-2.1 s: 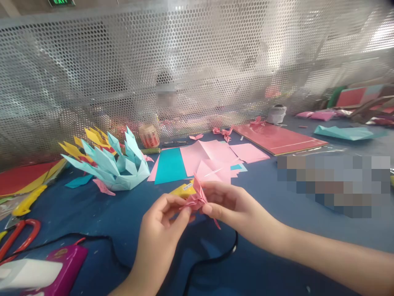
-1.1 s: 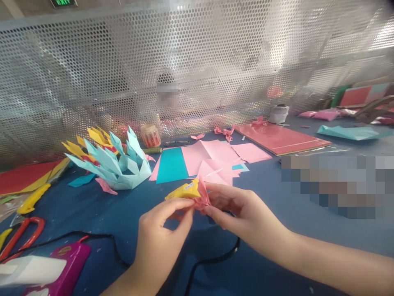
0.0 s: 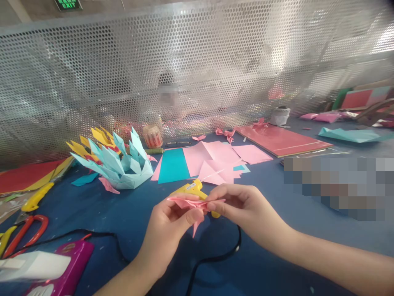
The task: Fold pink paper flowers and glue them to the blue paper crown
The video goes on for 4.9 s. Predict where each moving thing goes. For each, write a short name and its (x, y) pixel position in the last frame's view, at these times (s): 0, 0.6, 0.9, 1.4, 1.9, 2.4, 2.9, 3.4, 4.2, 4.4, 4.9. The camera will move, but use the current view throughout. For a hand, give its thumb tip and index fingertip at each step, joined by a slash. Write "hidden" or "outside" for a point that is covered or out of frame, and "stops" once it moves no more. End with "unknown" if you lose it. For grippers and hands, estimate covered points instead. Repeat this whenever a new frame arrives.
pink paper flower: (195, 208) (197, 209) (197, 211) (197, 214) (197, 216) (199, 217) (207, 218) (202, 222) (202, 220) (201, 219) (202, 216)
left hand: (203, 205)/(199, 200) (206, 209)/(200, 203) (207, 212)/(202, 204) (209, 213)/(206, 208) (208, 213)/(206, 214) (205, 211)/(204, 211) (209, 212)/(207, 215) (207, 210)/(206, 216) (206, 210)/(205, 218) (208, 209)/(208, 217) (213, 221)/(204, 208)
right hand: (206, 203)/(206, 207) (209, 207)/(206, 194) (210, 211)/(208, 188) (213, 211)/(208, 203) (218, 221)/(205, 219) (209, 211)/(203, 193) (207, 203)/(207, 179) (204, 211)/(204, 191) (205, 213)/(200, 189) (204, 214)/(201, 192) (206, 202)/(205, 185)

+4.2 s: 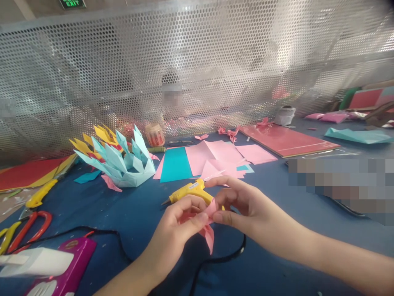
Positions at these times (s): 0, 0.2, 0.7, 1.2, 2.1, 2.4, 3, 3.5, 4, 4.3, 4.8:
pink paper flower: (207, 220) (208, 219) (208, 216) (207, 208) (205, 212) (207, 207) (207, 216) (209, 222) (211, 220) (211, 223) (208, 223)
left hand: (212, 209)/(211, 218) (214, 209)/(214, 217) (220, 222)/(210, 207) (214, 210)/(205, 199) (213, 213)/(203, 200) (209, 207)/(201, 201) (205, 219)/(203, 218) (207, 216)/(209, 216) (212, 215)/(212, 213) (211, 214)/(215, 217) (203, 212)/(211, 211)
right hand: (211, 213)/(206, 188) (210, 214)/(207, 191) (213, 201)/(211, 185) (214, 202)/(213, 187) (212, 206)/(208, 187) (210, 209)/(211, 182) (211, 210)/(211, 207) (213, 212)/(213, 219) (214, 212)/(213, 218) (215, 212)/(214, 220) (215, 211)/(210, 217)

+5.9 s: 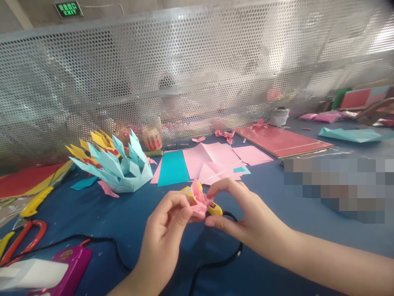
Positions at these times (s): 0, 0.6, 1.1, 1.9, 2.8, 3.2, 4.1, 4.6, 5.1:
pink paper flower: (199, 205) (205, 210) (202, 218) (196, 216) (197, 215) (197, 217) (196, 221) (191, 222) (190, 218)
left hand: (191, 204)/(193, 214) (210, 220)/(199, 197) (210, 220)/(207, 209) (209, 215)/(208, 217) (210, 218)/(206, 223) (213, 222)/(203, 234) (207, 217)/(207, 218) (208, 225)/(203, 225) (210, 227)/(202, 213)
right hand: (207, 215)/(210, 199) (212, 200)/(215, 197) (210, 212)/(210, 207) (217, 221)/(205, 222) (206, 213)/(207, 204) (204, 217)/(205, 218) (217, 228)/(211, 233) (221, 229)/(208, 239) (215, 220)/(211, 232)

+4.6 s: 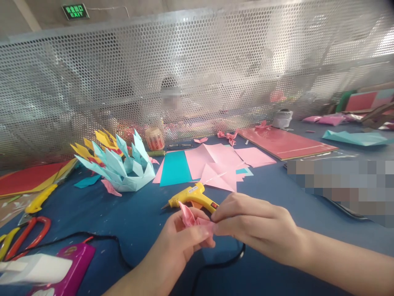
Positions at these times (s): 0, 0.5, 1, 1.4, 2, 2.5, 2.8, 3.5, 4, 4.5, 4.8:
pink paper flower: (195, 220) (194, 217) (193, 222) (192, 224) (197, 219) (198, 217) (197, 216) (207, 197) stops
left hand: (212, 224)/(207, 224) (215, 226)/(206, 212) (214, 227)/(194, 193) (211, 226)/(193, 195) (217, 228)/(190, 192) (210, 225)/(191, 192) (210, 225)/(188, 189) (198, 210)/(197, 208) (195, 209)/(197, 208) (189, 207)/(195, 209) (184, 206)/(189, 207)
right hand: (225, 229)/(213, 237) (219, 220)/(216, 231) (223, 220)/(215, 236) (210, 228)/(212, 218) (217, 215)/(216, 221) (219, 216)/(209, 213) (219, 212)/(212, 216) (224, 205)/(224, 213) (220, 201)/(225, 211) (221, 203)/(223, 214) (222, 203)/(223, 212)

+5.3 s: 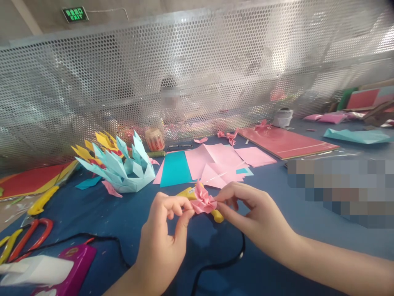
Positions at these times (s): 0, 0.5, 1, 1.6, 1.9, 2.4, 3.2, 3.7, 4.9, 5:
pink paper flower: (203, 200) (204, 200) (198, 204) (189, 196) (189, 196) (176, 192) (171, 189) stops
yellow hot glue gun: (188, 194) (188, 194) (188, 194) (201, 195) (207, 192) (209, 169) (213, 174) (218, 170) stops
left hand: (182, 209)/(180, 220) (186, 211)/(181, 220) (200, 215)/(195, 190) (186, 193)/(190, 186) (184, 192)/(191, 188) (173, 191)/(181, 199) (174, 187)/(170, 188) (178, 191)/(171, 196) (177, 193)/(170, 194) (177, 193)/(170, 193)
right hand: (219, 203)/(215, 210) (220, 199)/(217, 206) (217, 206)/(211, 211) (217, 216)/(208, 192) (223, 205)/(210, 196) (225, 190)/(216, 174) (214, 189)/(218, 189) (216, 189)/(225, 193) stops

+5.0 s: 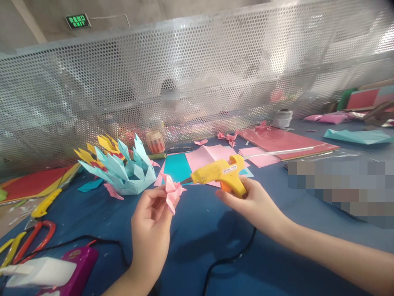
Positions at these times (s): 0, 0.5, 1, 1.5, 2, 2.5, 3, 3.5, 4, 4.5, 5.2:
left hand: (177, 195)/(170, 195) (178, 194)/(172, 193) (178, 195)/(172, 193) (177, 194)/(170, 194) (178, 194)/(171, 192) (177, 194)/(166, 183) (178, 193)/(167, 183) (179, 193)/(171, 187) (181, 194)/(173, 187) (181, 195)/(175, 188) (182, 194)/(177, 189)
right hand: (217, 192)/(226, 195) (221, 197)/(221, 194) (222, 197)/(219, 194) (224, 197)/(219, 195) (224, 197)/(219, 195) (224, 197)/(219, 195) (225, 198)/(219, 195) (225, 196)/(221, 195) (224, 195)/(220, 194) stops

